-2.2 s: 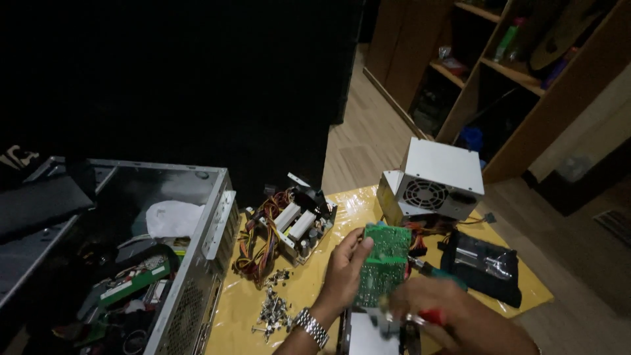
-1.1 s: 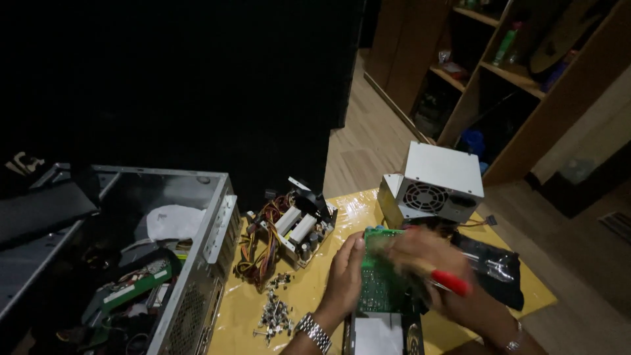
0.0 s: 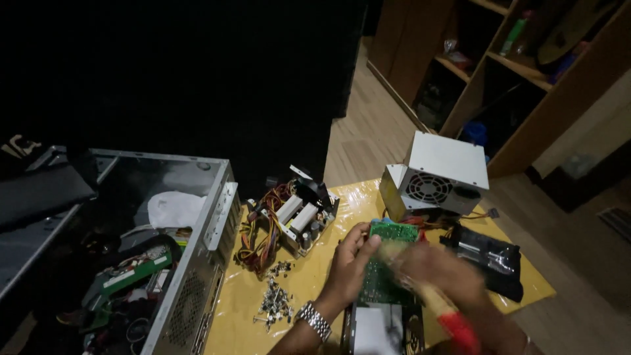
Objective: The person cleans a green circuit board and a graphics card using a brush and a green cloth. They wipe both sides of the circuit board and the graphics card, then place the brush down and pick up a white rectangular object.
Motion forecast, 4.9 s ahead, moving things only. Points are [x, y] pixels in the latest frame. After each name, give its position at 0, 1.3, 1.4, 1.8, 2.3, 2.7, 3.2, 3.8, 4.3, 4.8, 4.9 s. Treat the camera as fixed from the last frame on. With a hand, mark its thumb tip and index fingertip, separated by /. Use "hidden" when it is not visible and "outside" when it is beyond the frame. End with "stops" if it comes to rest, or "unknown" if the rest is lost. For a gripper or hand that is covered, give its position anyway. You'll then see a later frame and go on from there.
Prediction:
wooden paintbrush with red tip: [426, 292] [428, 289] [433, 293] [429, 267] [406, 274] [388, 327] [424, 286] [422, 320] [448, 248] [422, 250] [406, 263]
left hand: [378, 236]/[385, 228] [376, 237]/[382, 229] [376, 238]/[382, 230] [366, 234]/[380, 227] [346, 231]/[380, 226] [355, 231]/[384, 231] [373, 237]/[376, 225] [371, 235]/[377, 226] [368, 236]/[372, 225] [371, 236]/[383, 232] [367, 234]/[381, 229]
right hand: [408, 295]/[397, 276] [437, 261]/[419, 257] [416, 291]/[402, 270] [409, 275]/[401, 250] [388, 284]/[378, 261] [385, 344]/[366, 310] [415, 298]/[407, 273] [419, 321]/[399, 301] [432, 259]/[421, 240] [410, 260]/[401, 243] [402, 268]/[394, 249]

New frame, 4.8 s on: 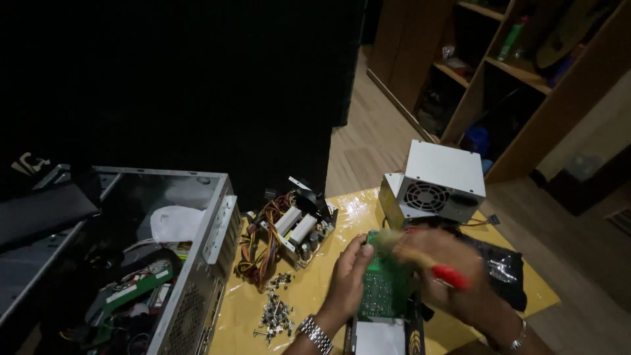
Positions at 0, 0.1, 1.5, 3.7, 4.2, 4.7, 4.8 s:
wooden paintbrush with red tip: [419, 259] [403, 273] [516, 287] hidden hidden hidden hidden
green-backed power supply circuit board: [385, 274] [386, 273] [395, 282] [374, 333] [374, 326] [356, 322] [349, 320]
black metal power supply casing: [383, 336] [383, 336] [383, 336] hidden [382, 323] [376, 319] [372, 319]
left hand: [368, 246]/[381, 241] [365, 244]/[380, 238] [400, 272]/[388, 238] unknown
right hand: [408, 270]/[398, 253] [400, 278]/[391, 259] [479, 286]/[468, 269] outside/[359, 339] outside/[359, 347] outside/[340, 335] [348, 338]/[336, 333]

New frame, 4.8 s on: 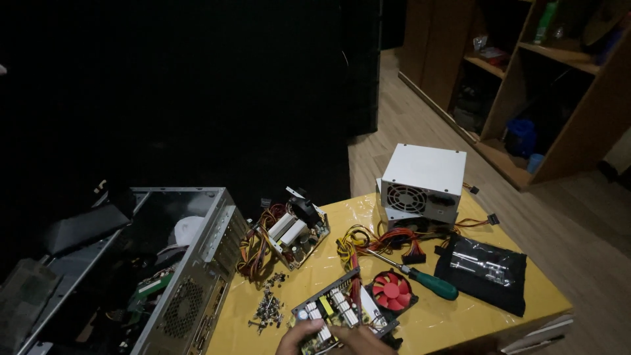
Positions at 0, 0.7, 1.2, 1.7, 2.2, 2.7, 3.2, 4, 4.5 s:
wooden paintbrush with red tip: hidden [446, 322] [397, 321] [359, 318] [350, 322] [359, 313] [361, 313] [369, 315] [375, 314]
green-backed power supply circuit board: [332, 319] [334, 302] [329, 307] [325, 316] [324, 316] [321, 316] [321, 318] [321, 318] [326, 315]
black metal power supply casing: [345, 317] [335, 304] [338, 309] [333, 315] stops
left hand: [318, 315]/[322, 317] [317, 311]/[313, 293] [324, 305]/[329, 300] [327, 316]/[330, 310] [327, 320]/[321, 321] [325, 323]/[309, 319] [327, 324]/[319, 316] [322, 323]/[325, 315] [300, 287]/[321, 287]
right hand: [334, 336]/[328, 332] [428, 301]/[418, 288] [403, 310]/[377, 296] [343, 323]/[344, 326] [333, 324]/[341, 332] [343, 314]/[345, 315] [347, 309]/[347, 307] [354, 314]/[348, 311] [357, 309]/[356, 308]

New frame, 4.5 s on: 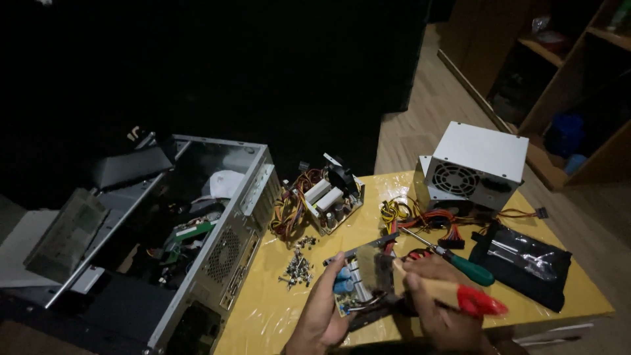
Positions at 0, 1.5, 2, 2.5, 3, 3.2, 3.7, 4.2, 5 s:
wooden paintbrush with red tip: [426, 287] [382, 320] [387, 333] [382, 334] [408, 312] [406, 304] [414, 285] [414, 268] [418, 273]
green-backed power supply circuit board: [363, 282] [372, 280] [374, 278] [377, 281] [371, 283] [371, 289] stops
black metal power supply casing: [368, 283] [374, 282] [376, 280] [379, 282] [376, 283] [376, 287] [380, 289] [382, 287] [378, 284]
left hand: [341, 251]/[359, 255] [353, 258]/[367, 262] [351, 257]/[362, 258] [351, 264]/[366, 271] [343, 258]/[362, 267] [346, 264]/[355, 292] [349, 268]/[359, 274] [356, 265]/[381, 265] [348, 262]/[372, 263]
right hand: [408, 279]/[404, 278] [363, 333]/[370, 341] [367, 324]/[373, 332] [364, 333]/[364, 315] [394, 311]/[400, 322] [389, 297]/[391, 311] [401, 278]/[399, 294] [401, 260]/[401, 280] [405, 262]/[402, 281]

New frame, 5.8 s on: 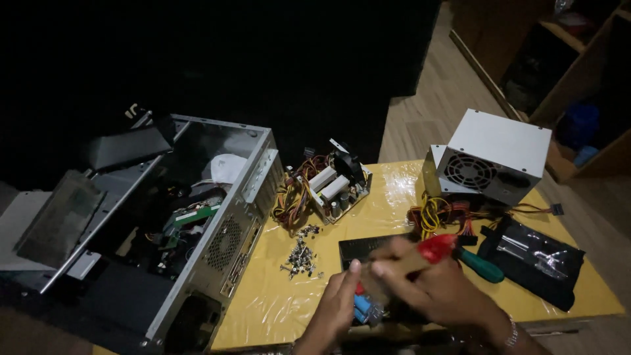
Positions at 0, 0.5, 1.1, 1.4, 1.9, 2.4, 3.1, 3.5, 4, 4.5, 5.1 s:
wooden paintbrush with red tip: [405, 264] [407, 267] [397, 286] [405, 281] [404, 287] [417, 264] [432, 262] [433, 265] [433, 274] [442, 280] [430, 292]
green-backed power supply circuit board: [382, 294] [383, 294] [379, 291] [377, 286] [373, 279] [366, 275] [366, 276] [362, 281] [362, 283] stops
black metal power supply casing: [385, 281] [386, 281] [386, 284] [385, 280] [382, 279] [376, 275] [378, 276] [375, 281] [375, 285] [378, 291] [374, 292]
left hand: [355, 259]/[388, 274] [353, 258]/[387, 285] [348, 257]/[377, 265] [346, 251]/[374, 252] [341, 247]/[371, 256] [330, 241]/[365, 258] [331, 240]/[371, 256] [325, 247]/[338, 257] [323, 247]/[368, 261] [327, 250]/[352, 257] [324, 249]/[370, 262]
right hand: [381, 268]/[375, 274] [384, 266]/[382, 275] [377, 290]/[404, 300] [383, 287]/[404, 304] [384, 290]/[379, 297] [401, 263]/[391, 259] [413, 254]/[402, 256] [414, 259]/[411, 266] [414, 264]/[402, 269] [417, 264]/[414, 261] [411, 287]/[407, 296]

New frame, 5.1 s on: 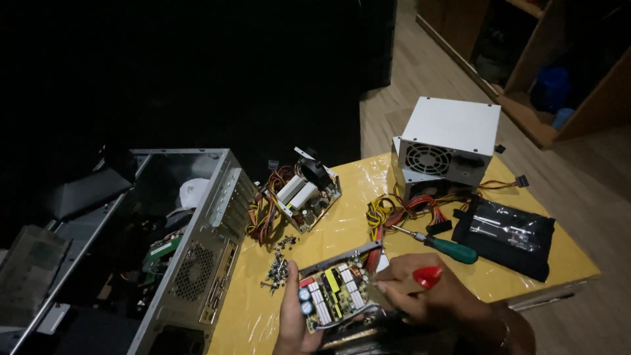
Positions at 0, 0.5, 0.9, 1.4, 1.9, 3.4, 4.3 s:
wooden paintbrush with red tip: [403, 287] [406, 284] [420, 256] [421, 249] [419, 251] [404, 288] [388, 344]
left hand: [294, 261]/[343, 265] [292, 260]/[344, 267] [293, 261]/[345, 266] [295, 262]/[352, 268] [293, 263]/[350, 270] [296, 262]/[350, 268] [290, 265]/[296, 268]
right hand: [383, 286]/[382, 294] [383, 283]/[380, 293] [397, 249]/[392, 255] [395, 246]/[392, 253] [392, 249]/[385, 252] [380, 294]/[384, 296] [367, 349]/[357, 341]

